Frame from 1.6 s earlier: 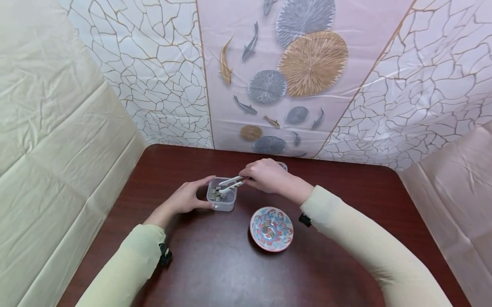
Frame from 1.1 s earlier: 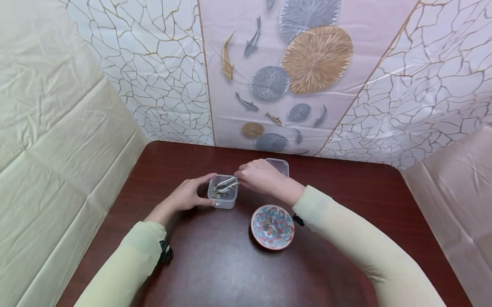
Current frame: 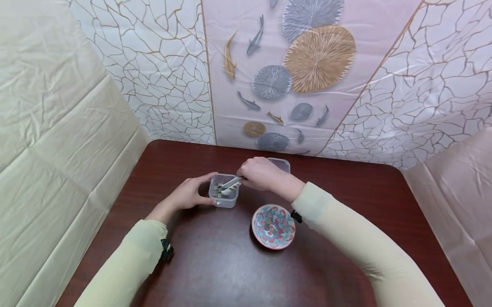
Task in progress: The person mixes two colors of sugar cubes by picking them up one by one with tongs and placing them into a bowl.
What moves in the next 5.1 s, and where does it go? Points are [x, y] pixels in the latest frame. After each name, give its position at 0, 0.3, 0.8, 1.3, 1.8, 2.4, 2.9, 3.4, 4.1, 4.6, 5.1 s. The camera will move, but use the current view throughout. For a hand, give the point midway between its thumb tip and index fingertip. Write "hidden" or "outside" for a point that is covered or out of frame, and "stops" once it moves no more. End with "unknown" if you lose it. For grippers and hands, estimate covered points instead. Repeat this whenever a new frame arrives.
white tongs: [232, 183] [232, 183] [233, 185] [231, 182] [233, 182] [232, 184] [232, 185] [229, 179] [226, 185] [232, 179] [254, 181]
brown sugar cube: hidden hidden hidden hidden hidden hidden hidden hidden hidden [218, 185] [239, 186]
right hand: [248, 180] [247, 179] [248, 181] [248, 179] [248, 179] [246, 181] [247, 180] [245, 177] [245, 181] [248, 177] [275, 179]

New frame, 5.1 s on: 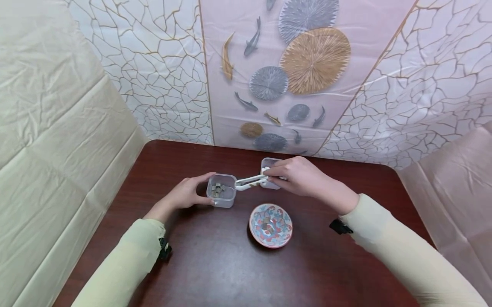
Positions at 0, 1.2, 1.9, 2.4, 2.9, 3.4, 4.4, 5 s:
white tongs: [251, 181] [269, 201] [232, 181] [226, 184] [226, 185] [224, 187] [224, 184] [223, 181]
right hand: [272, 178] [289, 196] [247, 178] [242, 180] [243, 182] [241, 182] stops

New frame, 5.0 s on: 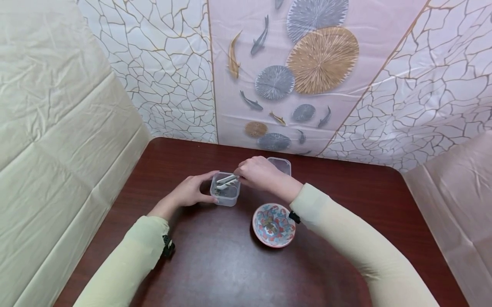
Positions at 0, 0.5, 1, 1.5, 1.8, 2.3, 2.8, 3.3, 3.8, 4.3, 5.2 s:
white tongs: [228, 180] [228, 180] [237, 175] [269, 183] [283, 199] [291, 211] [272, 191] [239, 179] [228, 181] stops
brown sugar cube: hidden hidden [224, 178] [252, 184] [265, 200] hidden hidden hidden hidden hidden hidden
right hand: [244, 178] [245, 178] [255, 173] [290, 181] [303, 196] [311, 207] [292, 189] [256, 177] [246, 177] [242, 177] [246, 178]

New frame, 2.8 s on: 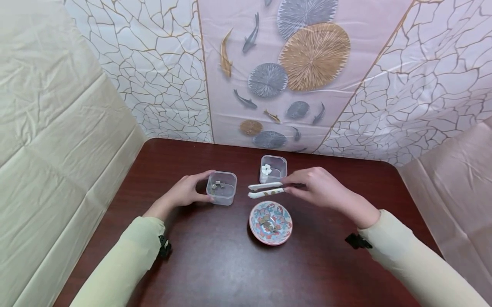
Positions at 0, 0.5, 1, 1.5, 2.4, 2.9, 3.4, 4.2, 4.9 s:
white tongs: [267, 189] [234, 178] [224, 180] [221, 181] [222, 182] [222, 182] [222, 179] [233, 176] [255, 179]
brown sugar cube: hidden hidden hidden hidden hidden hidden hidden [220, 179] [241, 181]
right hand: [287, 186] [251, 176] [241, 176] [237, 175] [241, 176] [241, 177] [241, 175] [250, 173] [277, 176]

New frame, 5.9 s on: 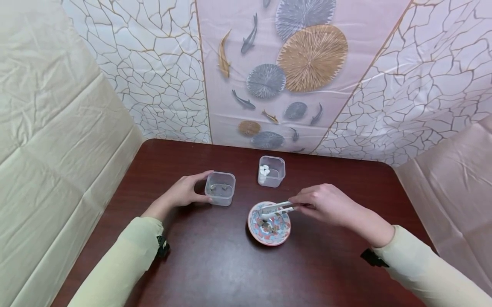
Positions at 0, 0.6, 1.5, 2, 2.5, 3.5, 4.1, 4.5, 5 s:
white tongs: [278, 208] [254, 185] [226, 181] [221, 182] [220, 183] [228, 176] [255, 179] [279, 195] [282, 206]
brown sugar cube: hidden hidden hidden hidden hidden [214, 181] [236, 182] [260, 200] hidden
right hand: [298, 205] [275, 181] [242, 177] [237, 176] [235, 175] [246, 172] [278, 175] [300, 191] [300, 201]

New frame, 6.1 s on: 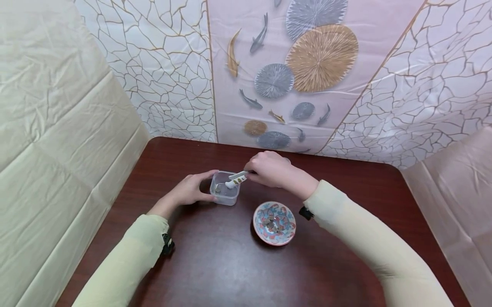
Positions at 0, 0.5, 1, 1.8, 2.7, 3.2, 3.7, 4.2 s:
white tongs: [238, 178] [233, 182] [228, 183] [231, 183] [228, 182] [231, 177] [250, 178] [278, 186]
brown sugar cube: hidden hidden hidden hidden hidden [218, 182] [232, 181] [258, 189]
right hand: [252, 176] [247, 177] [245, 180] [246, 179] [244, 178] [248, 173] [272, 173] [301, 182]

